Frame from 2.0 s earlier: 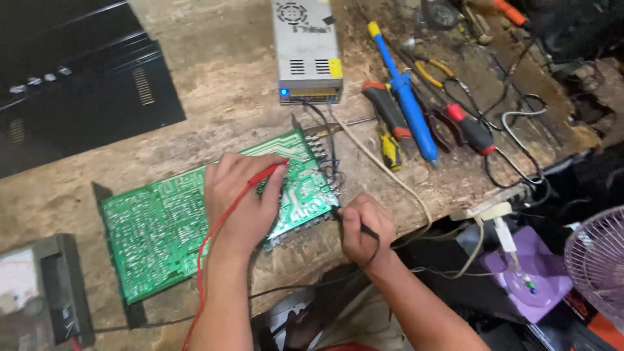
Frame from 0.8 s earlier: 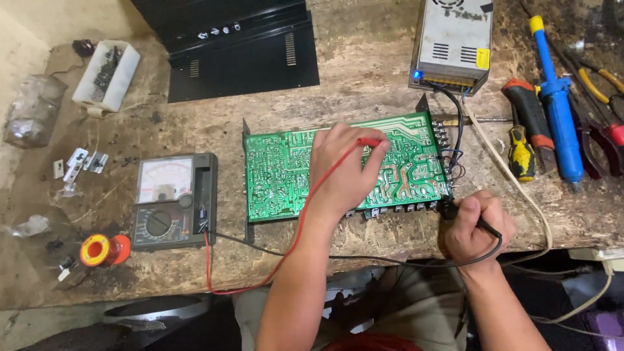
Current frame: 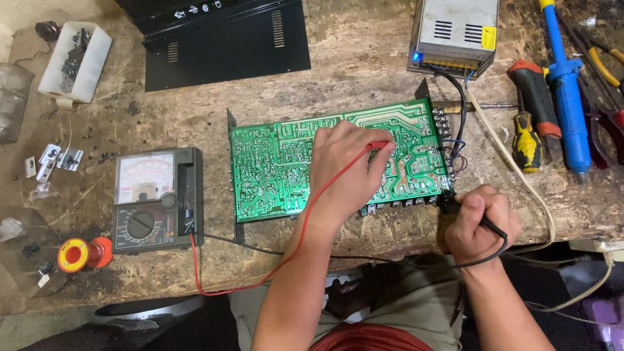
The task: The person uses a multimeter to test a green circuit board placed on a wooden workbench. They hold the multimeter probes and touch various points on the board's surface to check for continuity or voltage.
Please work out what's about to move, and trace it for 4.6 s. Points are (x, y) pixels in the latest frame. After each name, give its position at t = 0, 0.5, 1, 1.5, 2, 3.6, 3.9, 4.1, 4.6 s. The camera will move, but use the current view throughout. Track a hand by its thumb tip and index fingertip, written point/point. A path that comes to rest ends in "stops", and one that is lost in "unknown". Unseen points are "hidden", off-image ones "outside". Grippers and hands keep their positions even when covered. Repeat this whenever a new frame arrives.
red multimeter probe: (379, 145) (377, 145) (376, 143) (376, 145) (377, 145) (390, 137) (388, 140) (383, 144) (370, 144)
black multimeter probe: (487, 222) (486, 222) (491, 214) (492, 220) (492, 222) hidden hidden (507, 214) (491, 223)
left hand: (391, 144)/(393, 144) (390, 145)/(391, 145) (387, 145)/(388, 146) (386, 147)/(389, 147) (385, 147)/(386, 151) (389, 145)/(397, 136) (387, 147)/(394, 143) (382, 152)/(390, 157) (384, 144)/(385, 145)

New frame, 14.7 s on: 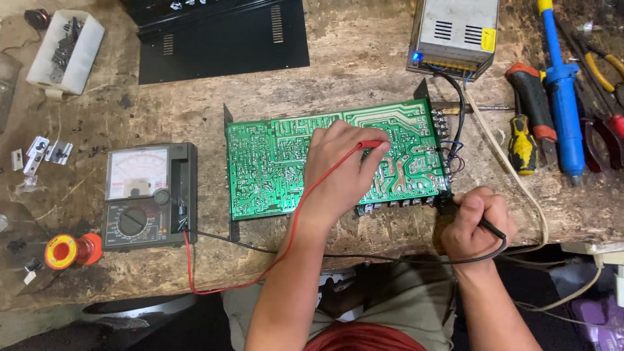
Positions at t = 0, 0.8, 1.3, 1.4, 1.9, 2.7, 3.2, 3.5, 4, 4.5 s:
red multimeter probe: (371, 144) (375, 144) (368, 142) (367, 141) (367, 140) (369, 139) (356, 136) stops
left hand: (386, 145)/(387, 147) (386, 147)/(386, 146) (385, 143)/(385, 143) (383, 142)/(384, 144) (382, 143)/(382, 143) (379, 144)/(378, 146) (372, 138)/(371, 139) stops

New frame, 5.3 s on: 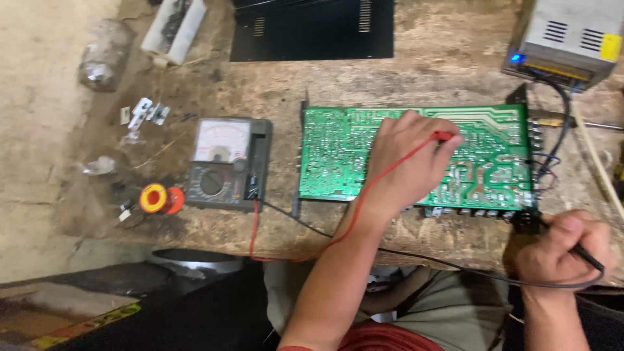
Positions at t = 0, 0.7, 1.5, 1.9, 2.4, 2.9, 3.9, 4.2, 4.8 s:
red multimeter probe: (444, 136) (445, 135) (443, 134) (443, 137) (442, 135) (443, 134) (453, 140) (458, 140) (458, 140)
left hand: (459, 140)/(456, 141) (463, 139)/(460, 140) (459, 139)/(455, 140) (455, 139)/(454, 143) (459, 137)/(456, 140) (459, 138)/(455, 144) (472, 140)/(473, 134) stops

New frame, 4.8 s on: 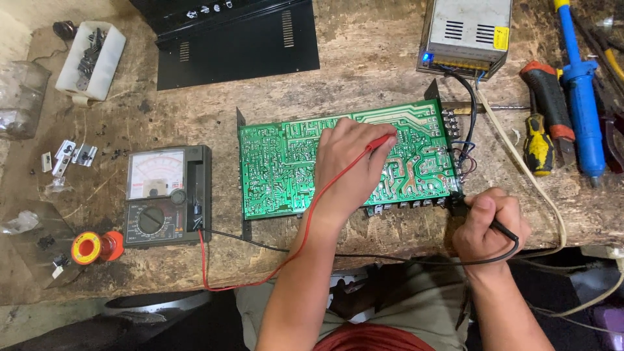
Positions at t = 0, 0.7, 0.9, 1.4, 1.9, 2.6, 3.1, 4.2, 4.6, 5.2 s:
left hand: (394, 141)/(395, 135) (394, 141)/(395, 133) (393, 144)/(397, 135) (396, 141)/(397, 139) (398, 141)/(398, 137) (397, 142)/(398, 138) (394, 142)/(396, 139) (398, 129)/(399, 134) (401, 124)/(401, 122) (400, 127)/(400, 127)

